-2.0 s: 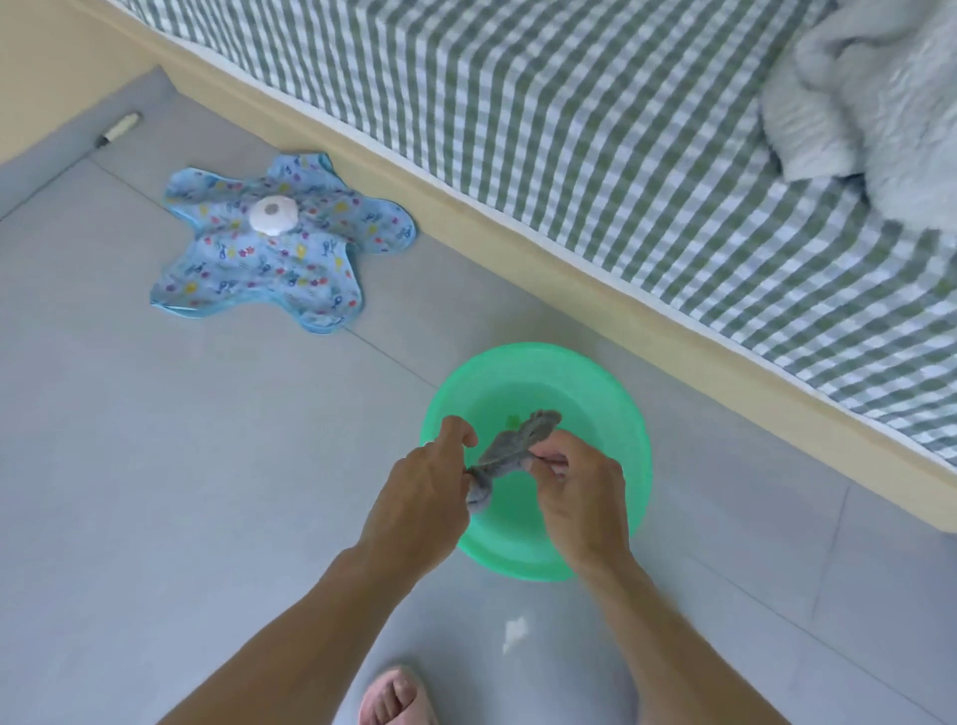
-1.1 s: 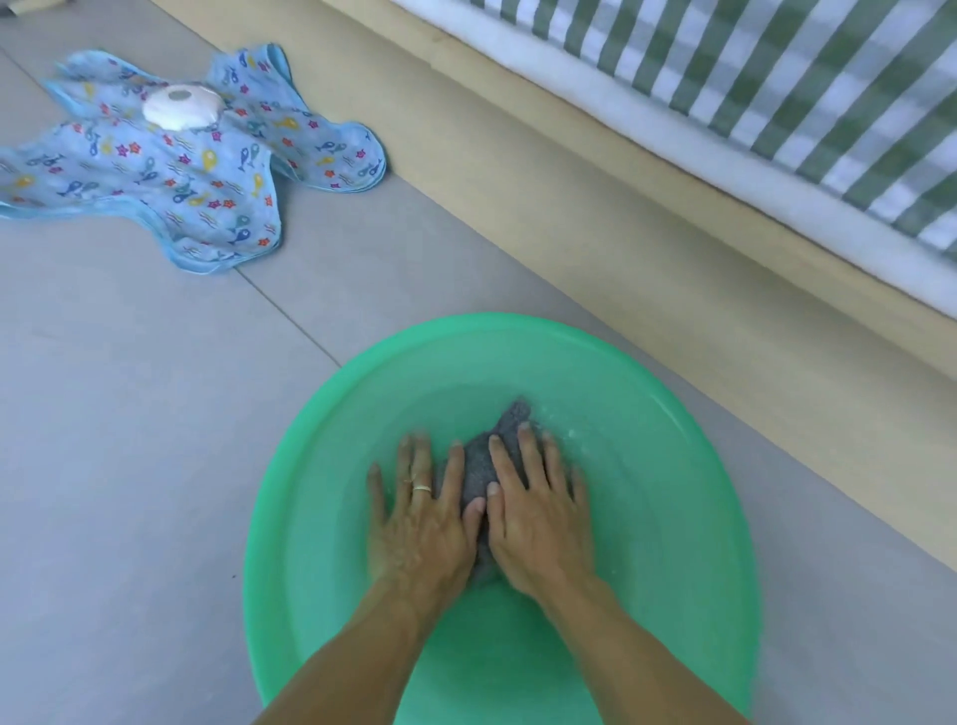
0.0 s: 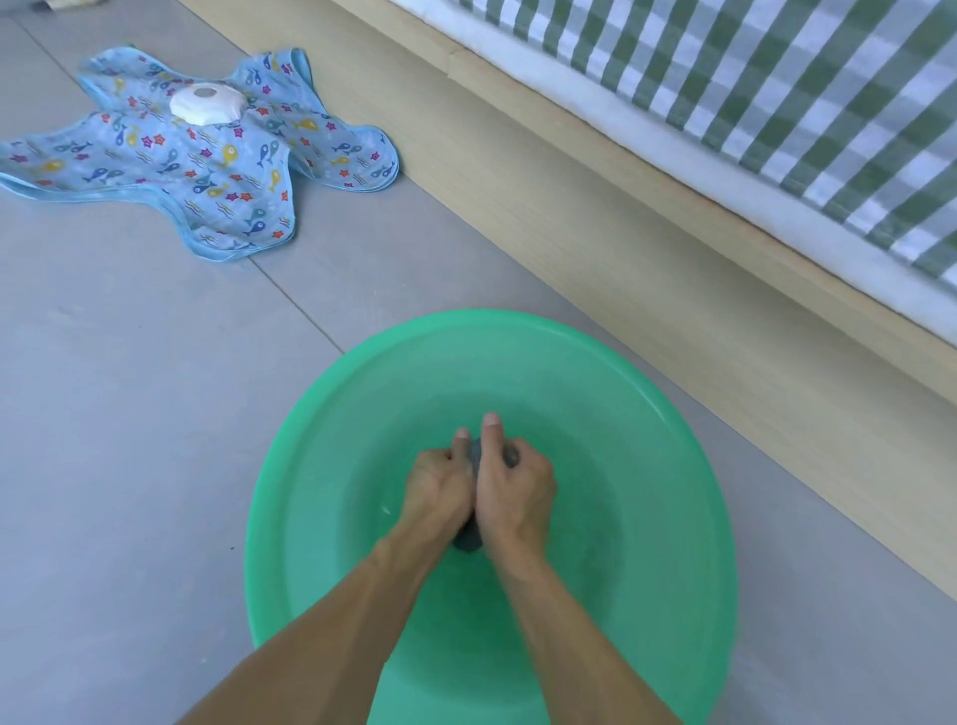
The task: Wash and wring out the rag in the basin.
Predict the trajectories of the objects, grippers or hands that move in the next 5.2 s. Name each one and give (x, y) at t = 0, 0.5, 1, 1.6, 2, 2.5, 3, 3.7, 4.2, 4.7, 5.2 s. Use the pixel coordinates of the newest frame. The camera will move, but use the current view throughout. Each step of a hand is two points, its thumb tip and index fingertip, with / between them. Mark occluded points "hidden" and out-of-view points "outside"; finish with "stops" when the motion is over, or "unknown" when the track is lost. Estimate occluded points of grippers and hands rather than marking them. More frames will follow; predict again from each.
dark gray rag: (473, 501) (467, 489) (473, 505) (484, 459) (510, 509) (477, 458) (490, 484) (490, 516) (467, 487) (472, 476) (475, 462)
left hand: (464, 428)/(479, 477) (455, 445)/(448, 452) (463, 467)/(438, 442) (503, 511)/(468, 446) (494, 501)/(495, 486) (456, 483)/(448, 470) (475, 475)/(475, 456) (496, 566)/(481, 539) (463, 471)/(448, 459) (445, 474)/(447, 460) (475, 487)/(460, 436)
right hand: (501, 416)/(493, 471) (496, 440)/(486, 465) (499, 495)/(490, 433) (521, 486)/(507, 388) (517, 483)/(516, 466) (504, 491)/(485, 409) (505, 488)/(493, 475) (502, 481)/(490, 467) (488, 457)/(479, 439) (498, 478)/(484, 452) (490, 482)/(488, 430)

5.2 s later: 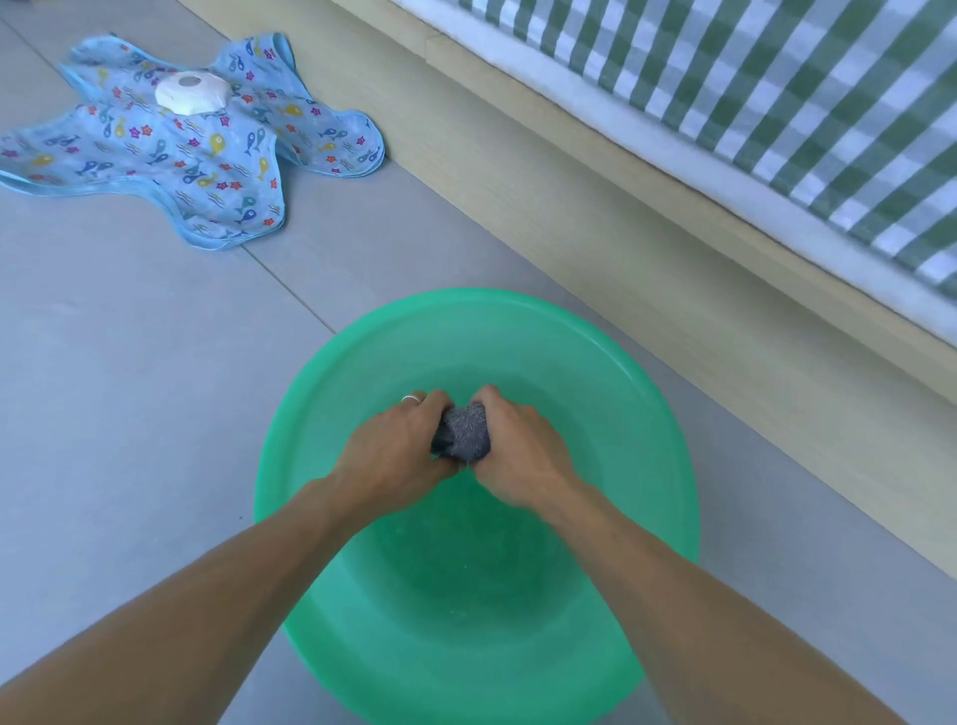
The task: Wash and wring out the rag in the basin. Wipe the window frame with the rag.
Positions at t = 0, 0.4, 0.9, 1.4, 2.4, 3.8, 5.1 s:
dark gray rag: (462, 432) (488, 366) hidden hidden hidden hidden hidden
left hand: (463, 454)/(448, 408) (485, 409)/(438, 369) unknown
right hand: (477, 450)/(474, 403) (496, 360)/(518, 365) unknown

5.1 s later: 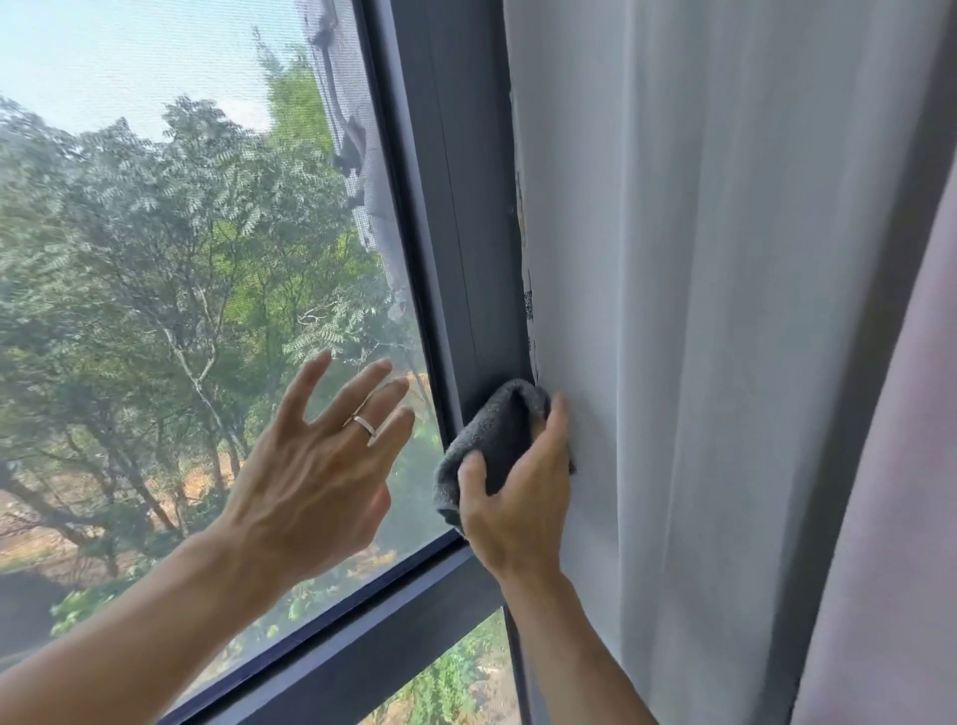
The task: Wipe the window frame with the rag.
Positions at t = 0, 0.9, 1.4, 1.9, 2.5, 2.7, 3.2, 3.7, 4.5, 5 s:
dark gray rag: (493, 445) (485, 460) (474, 403) (472, 393) (456, 306) (444, 207) (432, 154) (424, 90) outside outside
left hand: (369, 488)/(386, 413) (372, 476)/(391, 410) (372, 466)/(391, 402) (361, 416)/(378, 332) (340, 338)/(336, 246) (329, 302)/(332, 208) (324, 170)/(316, 77) (269, 41)/outside outside outside
right hand: (466, 447)/(541, 385) (495, 472)/(510, 417) (457, 390)/(515, 364) (459, 380)/(518, 356) (445, 290)/(510, 267) (429, 181)/(502, 168) (417, 119)/(494, 109) (403, 42)/(483, 48) outside outside

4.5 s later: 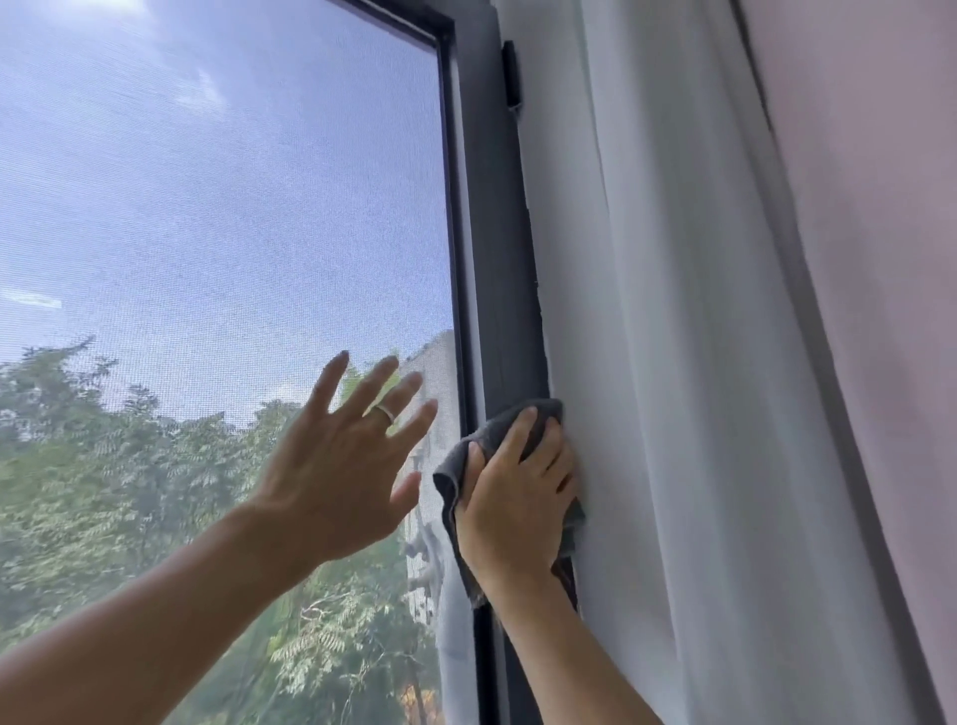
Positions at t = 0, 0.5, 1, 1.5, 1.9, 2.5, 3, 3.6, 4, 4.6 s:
dark gray rag: (499, 456) (496, 387) (496, 373) (492, 315) (486, 262) (482, 230) (479, 153) (468, 110) (476, 76) (460, 25)
left hand: (417, 477)/(410, 412) (407, 423)/(400, 366) (403, 370)/(391, 324) (416, 321)/(418, 242) (427, 261)/(422, 192) (416, 179)/(417, 112) (424, 145)/(420, 92) (417, 103)/(406, 47) (420, 103)/(407, 46) (361, 73)/(344, 5)
right hand: (486, 444)/(537, 425) (479, 376)/(528, 361) (474, 357)/(518, 350) (469, 301)/(515, 302) (466, 242)/(512, 232) (465, 209)/(510, 205) (456, 123)/(500, 108) (451, 74)/(498, 52) (441, 71)/(485, 44) (412, 18)/outside

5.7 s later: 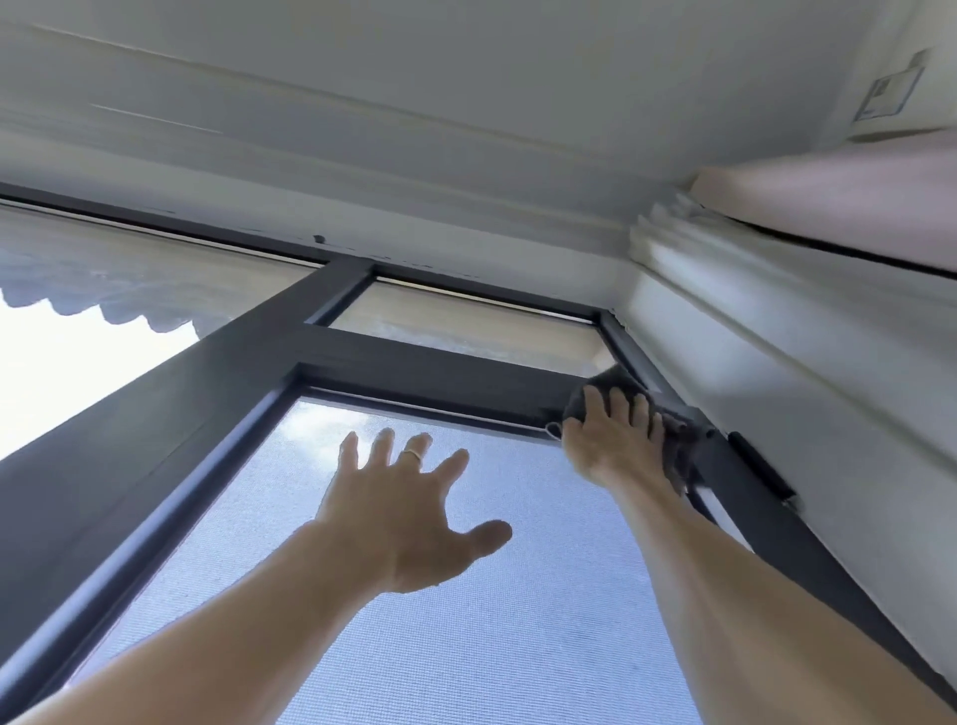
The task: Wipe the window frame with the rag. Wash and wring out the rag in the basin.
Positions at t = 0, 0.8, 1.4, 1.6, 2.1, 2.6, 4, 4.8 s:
dark gray rag: (625, 419) (580, 422) (451, 381) (471, 389) (381, 367) (417, 376) (260, 393) hidden
left hand: (507, 525)/(471, 439) (379, 491)/(386, 429) (369, 483)/(377, 427) (336, 456)/(342, 412) (218, 408)/(242, 376) (110, 419)/(150, 391) (18, 397)/(137, 365) unknown
right hand: (577, 416)/(591, 380) (527, 408)/(555, 383) (406, 387)/(414, 349) (413, 385)/(433, 348) (327, 376)/(330, 336) (370, 365)/(387, 351) (227, 380)/(251, 352) unknown

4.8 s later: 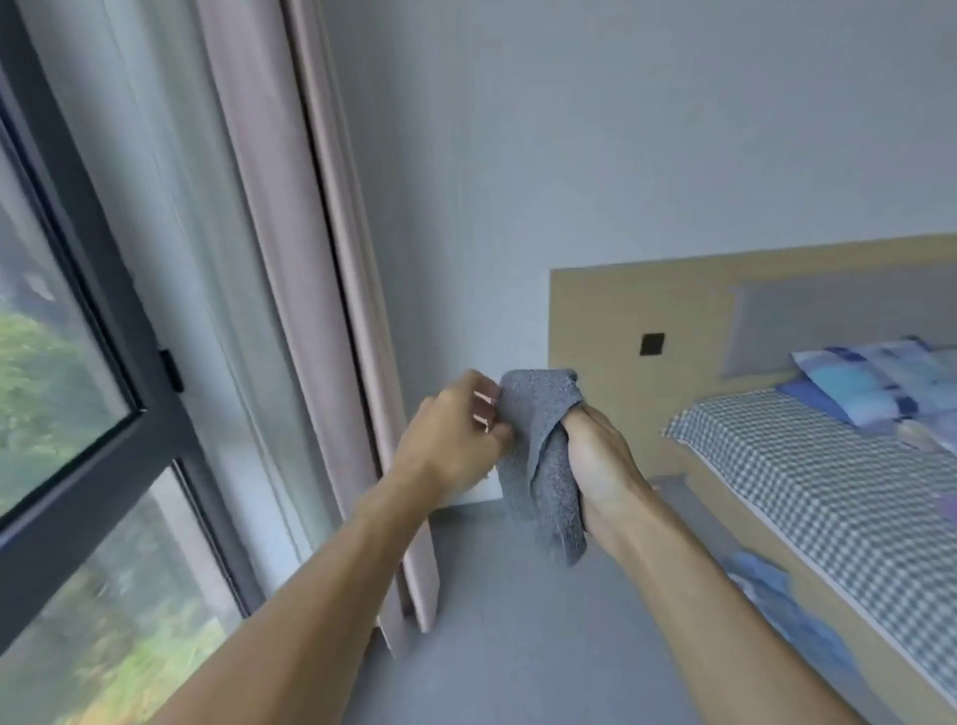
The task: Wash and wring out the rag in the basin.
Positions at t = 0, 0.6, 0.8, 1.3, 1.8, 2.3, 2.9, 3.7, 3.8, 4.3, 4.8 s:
dark gray rag: (541, 448) outside outside outside outside outside outside outside outside outside outside
left hand: (505, 430)/(502, 404) outside outside outside outside outside outside outside outside outside outside
right hand: (541, 413)/(511, 410) outside outside outside outside outside outside outside outside outside outside

